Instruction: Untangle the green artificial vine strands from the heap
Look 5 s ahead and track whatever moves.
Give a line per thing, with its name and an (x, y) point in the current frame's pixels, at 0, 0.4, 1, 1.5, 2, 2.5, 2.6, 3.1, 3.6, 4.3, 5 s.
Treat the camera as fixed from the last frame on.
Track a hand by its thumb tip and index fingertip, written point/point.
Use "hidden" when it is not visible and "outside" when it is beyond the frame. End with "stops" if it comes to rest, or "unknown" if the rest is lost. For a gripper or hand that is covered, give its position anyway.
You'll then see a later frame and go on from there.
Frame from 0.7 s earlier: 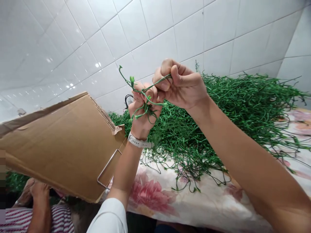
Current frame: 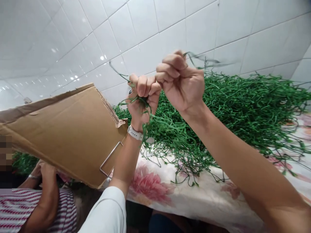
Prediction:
tangled bunch of green vine strands: (142, 104) (146, 94) (154, 90) (161, 87) (170, 91) (171, 89) (171, 90) (173, 89) (177, 112) (167, 86) (180, 86)
thin green vine strand: (195, 58) (167, 62) hidden hidden hidden hidden hidden hidden hidden hidden hidden
thin green vine strand: hidden hidden hidden hidden (179, 74) (214, 60) hidden hidden hidden hidden hidden
left hand: (134, 77)/(138, 94) (145, 80)/(144, 91) (151, 74)/(158, 82) (161, 74)/(162, 89) (182, 92)/(170, 114) (181, 89)/(171, 114) (181, 89)/(174, 111) (185, 92)/(173, 108) (196, 101)/(167, 113) (180, 84)/(171, 92) (188, 81)/(169, 103)

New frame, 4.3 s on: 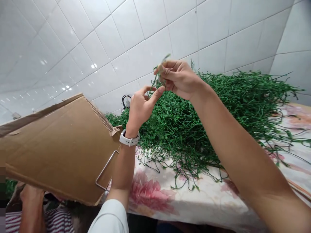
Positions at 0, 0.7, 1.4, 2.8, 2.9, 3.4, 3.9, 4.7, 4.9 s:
tangled bunch of green vine strands: (155, 91) (165, 91) (140, 80) (119, 78) (127, 83) (132, 89) (140, 94) (136, 106) (137, 102)
thin green vine strand: hidden hidden (150, 77) (168, 68) (167, 60) (169, 64) hidden hidden hidden
left hand: (166, 88)/(160, 96) (171, 86)/(157, 108) (145, 78)/(143, 99) (124, 76)/(129, 89) (130, 78)/(134, 91) (138, 81)/(142, 90) (144, 78)/(147, 86) (128, 80)/(133, 90) unknown
right hand: (156, 69)/(159, 75) (166, 67)/(170, 74) (151, 66)/(153, 83) (166, 70)/(167, 73) (164, 62)/(166, 69) (163, 70)/(171, 71) (150, 82)/(150, 85) (156, 102)/(153, 104) (155, 99)/(157, 99)

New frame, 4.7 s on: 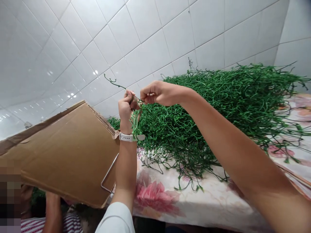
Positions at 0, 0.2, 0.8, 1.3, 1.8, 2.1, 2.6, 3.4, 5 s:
tangled bunch of green vine strands: (134, 109) (135, 106) (138, 97) (140, 95) (141, 93) (139, 89) (133, 99) (141, 95) (114, 92)
right hand: (153, 104)/(149, 106) (151, 101)/(152, 102) (224, 7)/(245, 17) (241, 18)/(238, 18) (216, 22)/(217, 21) (158, 74)/(164, 82) (146, 101)/(156, 100) (156, 81)/(163, 84) (143, 95)/(139, 90)

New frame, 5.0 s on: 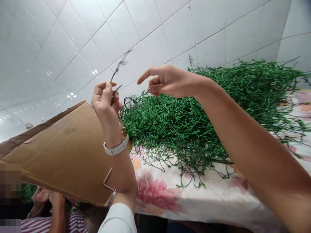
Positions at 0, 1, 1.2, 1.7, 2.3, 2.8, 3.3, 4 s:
tangled bunch of green vine strands: (115, 91) (110, 99) (110, 100) (129, 95) (130, 97) (126, 97) (132, 95) (146, 91)
right hand: (144, 94)/(140, 89) (166, 72)/(167, 69) (167, 82)/(166, 82) (142, 96)/(154, 99) (149, 104)/(154, 106) (145, 106)/(152, 105) (153, 97)/(151, 101) (173, 91)/(171, 94)

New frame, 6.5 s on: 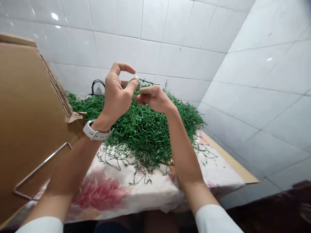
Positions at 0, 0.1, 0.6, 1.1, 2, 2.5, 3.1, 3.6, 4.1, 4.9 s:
tangled bunch of green vine strands: (139, 87) (143, 86) (128, 86) (140, 89) (154, 92) (144, 81) (136, 80) (126, 82) (126, 82) (131, 83)
left hand: (140, 83)/(135, 76) (142, 89)/(138, 79) (131, 80)/(126, 76) (143, 87)/(139, 82) (161, 88)/(159, 83) (148, 88)/(149, 73) (145, 74)/(137, 66) (135, 61)/(132, 75) (136, 73)/(128, 81) (133, 69)/(134, 79)
right hand: (137, 97)/(139, 102) (142, 94)/(143, 99) (149, 95)/(153, 89) (146, 86)/(148, 92) (157, 91)/(157, 86) (151, 87)/(151, 92) (149, 95)/(148, 95) (142, 89)/(148, 92) (141, 90)/(139, 90) unknown

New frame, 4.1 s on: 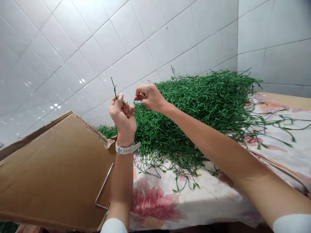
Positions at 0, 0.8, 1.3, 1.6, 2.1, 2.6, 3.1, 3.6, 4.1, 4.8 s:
tangled bunch of green vine strands: (122, 104) (120, 106) (110, 108) (107, 108) (118, 106) (109, 108) (106, 109) (101, 111) (107, 110) (116, 113)
thin green vine strand: hidden hidden hidden (130, 111) (144, 104) (174, 73) hidden hidden hidden hidden
left hand: (122, 94)/(120, 104) (117, 94)/(119, 102) (102, 97)/(108, 106) (97, 97)/(105, 103) (116, 95)/(120, 102) (106, 95)/(110, 103) (99, 97)/(103, 104) (91, 98)/(96, 109) (98, 96)/(100, 102) (98, 101)/(95, 104)

